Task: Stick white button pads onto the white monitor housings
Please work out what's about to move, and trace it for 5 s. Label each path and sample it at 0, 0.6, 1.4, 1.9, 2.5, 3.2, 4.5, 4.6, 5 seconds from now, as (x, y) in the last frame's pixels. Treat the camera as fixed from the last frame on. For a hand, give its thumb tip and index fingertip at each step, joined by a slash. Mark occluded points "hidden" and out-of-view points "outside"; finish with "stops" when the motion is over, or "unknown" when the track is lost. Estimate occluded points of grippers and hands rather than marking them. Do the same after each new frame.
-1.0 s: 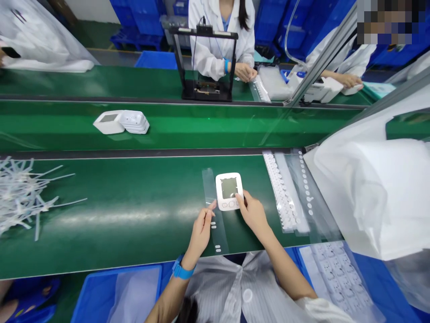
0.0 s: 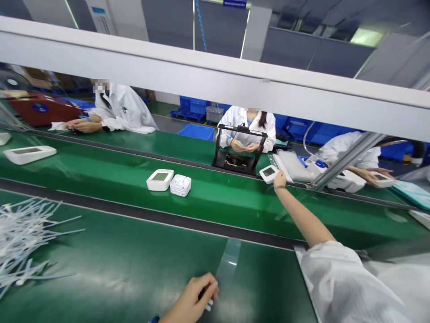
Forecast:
white monitor housing: (269, 173) (265, 168) (249, 164) (236, 162) stops
white monitor housing: (160, 179) (160, 179) (168, 183) outside outside (273, 313) stops
clear strip with a few button pads: (226, 269) (226, 268) (193, 292) (209, 295) (229, 299) (242, 311) stops
left hand: (219, 281)/(218, 299) (215, 281)/(216, 299) (198, 282)/(193, 285) unknown
right hand: (274, 166)/(273, 169) (270, 166)/(268, 166) (151, 186)/(166, 175) outside/(177, 291) outside outside outside stops

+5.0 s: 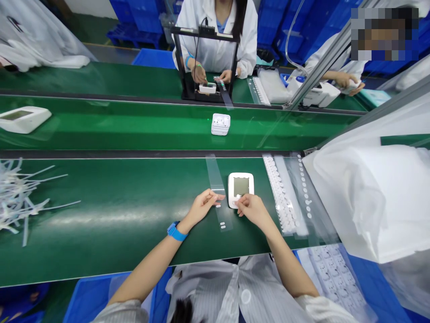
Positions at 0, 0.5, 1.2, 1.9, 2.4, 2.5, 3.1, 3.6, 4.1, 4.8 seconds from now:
right hand: (235, 202)/(239, 206) (236, 202)/(239, 206) (234, 201)/(241, 204) (224, 209)/(222, 211) (226, 206)/(222, 210) (225, 207)/(222, 210) (253, 202)/(254, 205) (249, 201)/(251, 205) (249, 201)/(254, 202) (252, 199)/(255, 198)

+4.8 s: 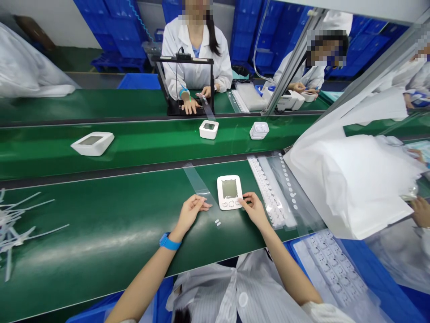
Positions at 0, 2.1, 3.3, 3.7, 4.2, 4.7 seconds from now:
white monitor housing: (230, 192) (219, 103) (191, 103) stops
white monitor housing: (93, 144) (93, 144) (232, 185) (242, 205) stops
clear strip with a few button pads: (202, 194) (196, 182) (198, 189) (206, 192) (215, 189) (214, 189)
left hand: (206, 198)/(206, 201) (195, 191)/(198, 198) (199, 192)/(200, 196) (204, 194)/(205, 198) (215, 205)/(218, 206) (222, 207)/(223, 210)
right hand: (240, 198)/(244, 197) (218, 100)/(220, 99) (225, 184)/(230, 169) (230, 193)/(241, 187) (225, 212)/(224, 212) (228, 208)/(224, 210)

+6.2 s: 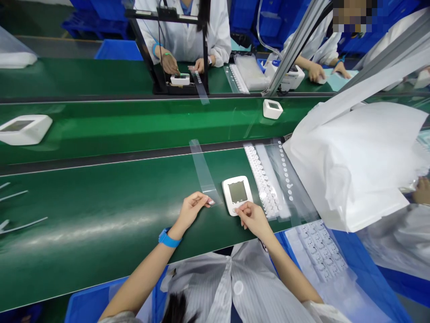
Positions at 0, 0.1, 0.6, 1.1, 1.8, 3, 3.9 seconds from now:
right hand: (236, 209)/(240, 213) (235, 209)/(240, 213) (236, 207)/(242, 208) (236, 208)/(240, 210) (237, 208)/(240, 205) (254, 205)/(253, 209) (251, 204)/(251, 207)

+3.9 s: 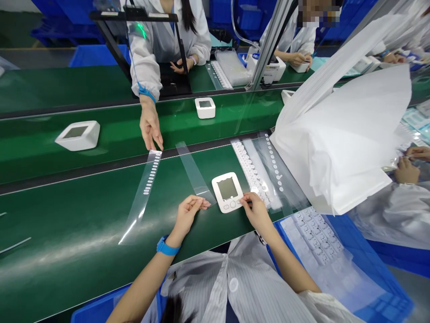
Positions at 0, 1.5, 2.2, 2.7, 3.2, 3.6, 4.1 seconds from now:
white monitor housing: (228, 192) (228, 192) (195, 141) (148, 95) (143, 73) stops
white monitor housing: (78, 135) (78, 135) (78, 135) (78, 135) (111, 144) (130, 149) (209, 194)
clear strip with a few button pads: (194, 175) (194, 177) (178, 172) (187, 180) (185, 183) (183, 181) (183, 171)
left hand: (203, 199)/(204, 201) (203, 200)/(204, 202) (192, 191)/(193, 196) (195, 205)/(197, 207) (195, 210)/(191, 214) (190, 203)/(190, 207) (185, 189)/(187, 195)
right hand: (241, 199)/(242, 202) (248, 199)/(242, 195) (210, 145)/(211, 139) (157, 94)/(162, 89) unknown

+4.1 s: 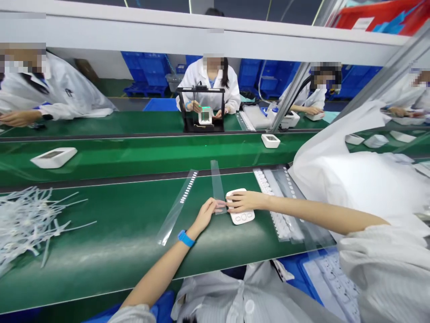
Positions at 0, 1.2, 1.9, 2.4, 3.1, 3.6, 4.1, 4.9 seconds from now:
clear strip with a few button pads: (218, 187) (291, 189) hidden hidden hidden hidden hidden hidden
clear strip with a long row of button pads: (178, 205) (183, 198) (198, 198) (186, 209) (212, 214) (221, 217) (222, 219) (216, 222)
left hand: (218, 201)/(217, 208) (184, 203)/(173, 197) (199, 211)/(202, 211) (193, 222)/(187, 211) (214, 213)/(213, 210) (224, 218)/(225, 216) (221, 217)/(223, 215) (217, 217)/(217, 217)
right hand: (239, 206)/(231, 216) (295, 204)/(297, 197) (228, 209)/(221, 198) (205, 212)/(199, 205) (223, 226)/(220, 221) (227, 214)/(222, 217) (225, 218)/(223, 220) (240, 217)/(241, 220)

